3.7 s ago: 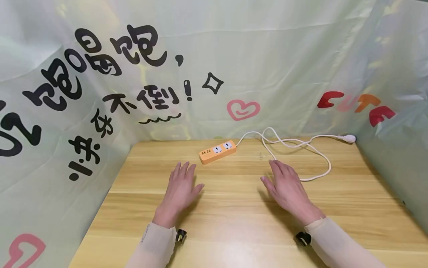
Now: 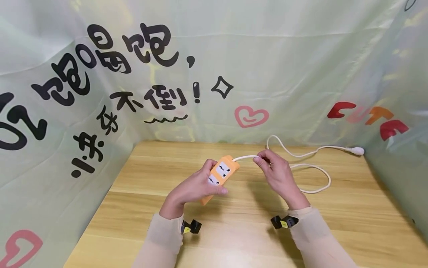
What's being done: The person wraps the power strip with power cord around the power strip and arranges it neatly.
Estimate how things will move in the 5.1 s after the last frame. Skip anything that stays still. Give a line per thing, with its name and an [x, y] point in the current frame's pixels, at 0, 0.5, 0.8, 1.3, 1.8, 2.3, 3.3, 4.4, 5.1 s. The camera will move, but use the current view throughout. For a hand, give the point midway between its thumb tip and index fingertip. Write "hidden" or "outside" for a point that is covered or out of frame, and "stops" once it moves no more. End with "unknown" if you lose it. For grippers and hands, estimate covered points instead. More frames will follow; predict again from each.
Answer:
orange power strip with white cord: [219, 177] [218, 177] [219, 180] [219, 177] [220, 185] [229, 199] [220, 174] [226, 205] [221, 177]
left hand: [228, 179] [224, 177] [226, 183] [225, 180] [225, 190] [237, 204] [226, 175] [229, 210] [226, 180]
right hand: [259, 160] [264, 156] [267, 154] [270, 156] [261, 167] [239, 187] [252, 184] [242, 192] [239, 178]

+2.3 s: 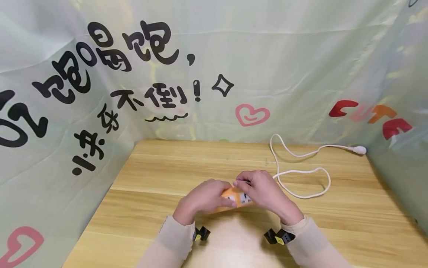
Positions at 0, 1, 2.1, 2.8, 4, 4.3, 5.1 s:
orange power strip with white cord: [229, 198] [220, 172] [226, 203] [221, 175] [217, 167] [217, 164] [216, 159]
left hand: [238, 202] [226, 173] [229, 208] [226, 178] [222, 166] [222, 169] [219, 162]
right hand: [239, 186] [252, 183] [242, 191] [240, 176] [252, 178] [255, 176] [255, 175]

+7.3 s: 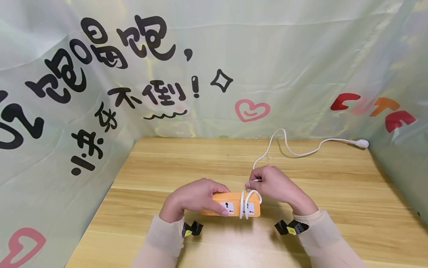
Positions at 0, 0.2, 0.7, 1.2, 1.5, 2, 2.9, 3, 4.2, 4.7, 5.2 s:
orange power strip with white cord: [231, 205] [232, 209] [234, 208] [231, 196] [230, 187] [227, 178] [224, 168] [224, 167] [221, 164] [217, 161] [216, 160]
left hand: [233, 210] [232, 215] [234, 214] [233, 203] [234, 192] [233, 183] [227, 172] [227, 171] [223, 167] [219, 163] [218, 163]
right hand: [252, 188] [252, 190] [249, 193] [245, 189] [243, 178] [246, 177] [244, 178] stops

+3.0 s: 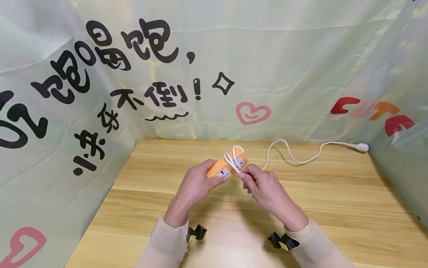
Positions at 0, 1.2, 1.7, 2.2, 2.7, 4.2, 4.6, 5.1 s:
orange power strip with white cord: [225, 168] [222, 165] [218, 163] [217, 162] [218, 166] [228, 208] [231, 210] [230, 206]
left hand: [227, 172] [224, 169] [220, 165] [219, 164] [221, 169] [229, 213] stops

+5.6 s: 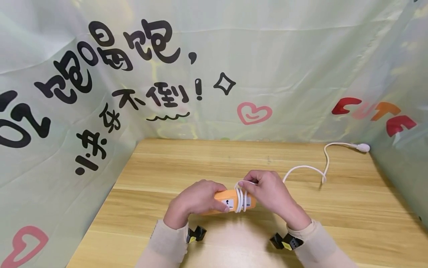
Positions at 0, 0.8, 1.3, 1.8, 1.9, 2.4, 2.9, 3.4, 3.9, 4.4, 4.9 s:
orange power strip with white cord: [230, 200] [229, 190] [227, 183] [226, 178] [226, 177] [223, 171] [223, 170] [223, 168] [224, 168] [224, 171] [226, 175]
left hand: [231, 208] [232, 196] [228, 189] [227, 185] [228, 183] [225, 176] [225, 174] [225, 171] [226, 171] [227, 174] [228, 176]

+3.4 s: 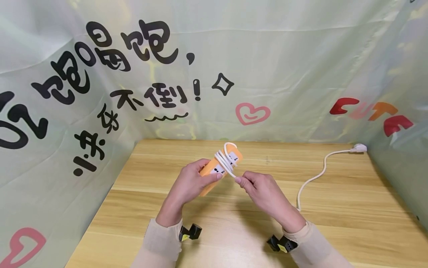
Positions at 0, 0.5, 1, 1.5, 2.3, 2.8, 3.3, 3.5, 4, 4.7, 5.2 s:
orange power strip with white cord: [221, 168] [222, 169] [222, 171] [224, 175] [230, 197] [232, 209] [231, 208] [230, 202] [227, 197] [224, 180] [222, 173]
left hand: [223, 171] [224, 171] [225, 174] [226, 177] [232, 203] [234, 215] [234, 213] [231, 209] [230, 205] [226, 188] [222, 180]
right hand: [243, 185] [242, 184] [249, 185] [248, 181] [255, 185] [249, 187] [244, 189] [242, 188] [238, 189] stops

